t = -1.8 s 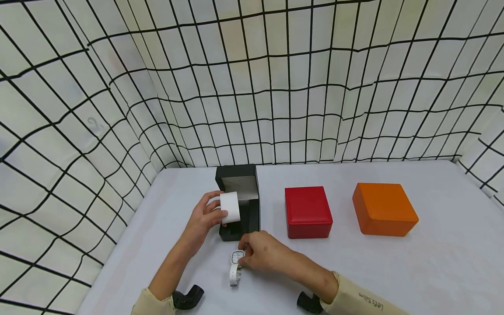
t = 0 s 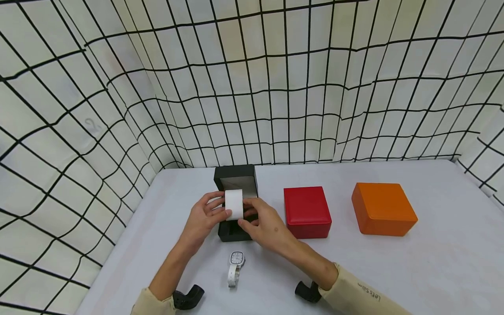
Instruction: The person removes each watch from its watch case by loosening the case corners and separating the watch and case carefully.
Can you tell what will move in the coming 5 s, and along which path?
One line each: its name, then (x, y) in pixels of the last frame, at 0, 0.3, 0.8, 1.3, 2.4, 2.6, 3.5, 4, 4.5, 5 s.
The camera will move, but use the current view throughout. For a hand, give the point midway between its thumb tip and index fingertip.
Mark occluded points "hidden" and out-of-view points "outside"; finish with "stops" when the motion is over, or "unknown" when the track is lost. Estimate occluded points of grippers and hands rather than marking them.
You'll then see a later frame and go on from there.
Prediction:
bare white watch cushion: (234, 205) (234, 203) (235, 202) (236, 201) (237, 206) (237, 207) (238, 211) (239, 213) stops
left hand: (218, 202) (219, 202) (222, 201) (223, 201) (222, 206) (223, 207) (224, 212) stops

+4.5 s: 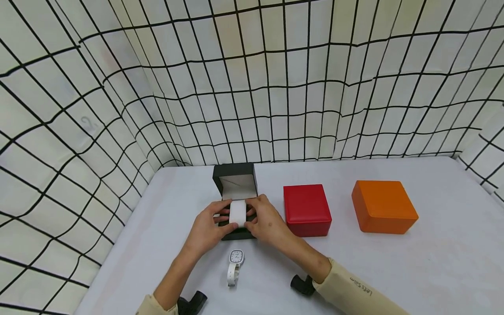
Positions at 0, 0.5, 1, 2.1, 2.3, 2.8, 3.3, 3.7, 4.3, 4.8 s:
left hand: (225, 213) (224, 213) (225, 211) (246, 200) (251, 202) (259, 205) (265, 208) (269, 212) (276, 215) (279, 216)
right hand: (235, 213) (235, 214) (235, 214) (256, 196) (262, 194) (278, 189) (295, 189) (303, 191) (300, 200) (301, 205)

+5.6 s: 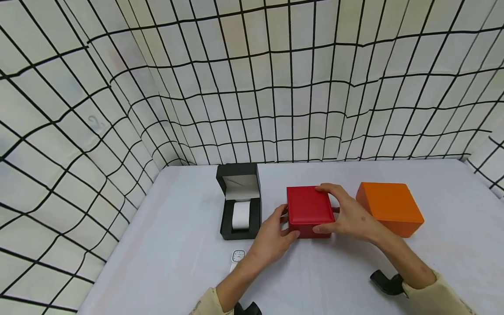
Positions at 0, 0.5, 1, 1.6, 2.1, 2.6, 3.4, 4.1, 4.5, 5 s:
red watch box: (310, 212) (311, 212) (311, 212) (311, 211) (311, 210) (311, 209) (310, 209) (309, 206) (309, 204) (309, 201)
right hand: (305, 207) (305, 208) (305, 204) (304, 198) (304, 191) (304, 185) (303, 180) (302, 178) (303, 174) (307, 167)

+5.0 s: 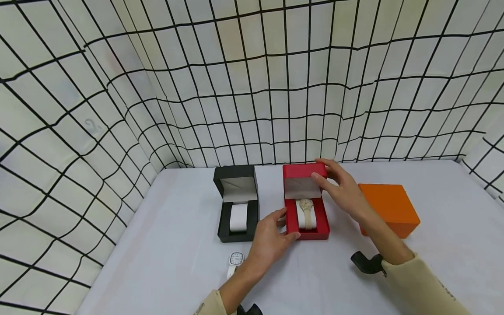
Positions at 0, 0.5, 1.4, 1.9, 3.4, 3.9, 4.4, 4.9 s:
right hand: (304, 169) (309, 172) (314, 188) (302, 200) (294, 212) (295, 213) (295, 210) (295, 208)

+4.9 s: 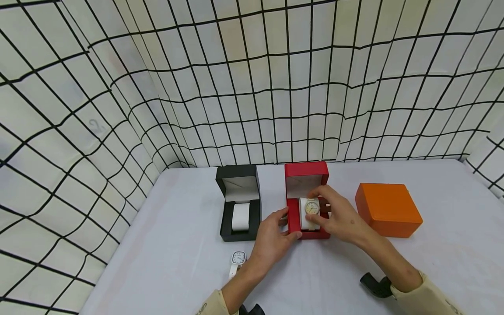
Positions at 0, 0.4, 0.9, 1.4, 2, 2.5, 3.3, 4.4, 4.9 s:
left hand: (285, 220) (285, 220) (285, 219) (284, 219) (293, 208) stops

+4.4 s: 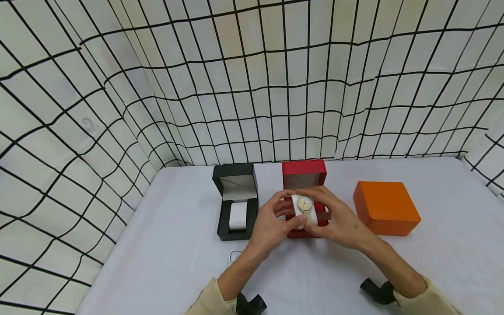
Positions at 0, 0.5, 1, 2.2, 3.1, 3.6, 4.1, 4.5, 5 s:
gold watch on white cushion: (305, 210) (305, 210) (303, 209) (300, 204) (296, 198) (296, 195) (294, 195) (294, 196) (292, 191)
left hand: (291, 204) (291, 205) (289, 204) (288, 200) (283, 193) (282, 190) (281, 191) (281, 192) (279, 188)

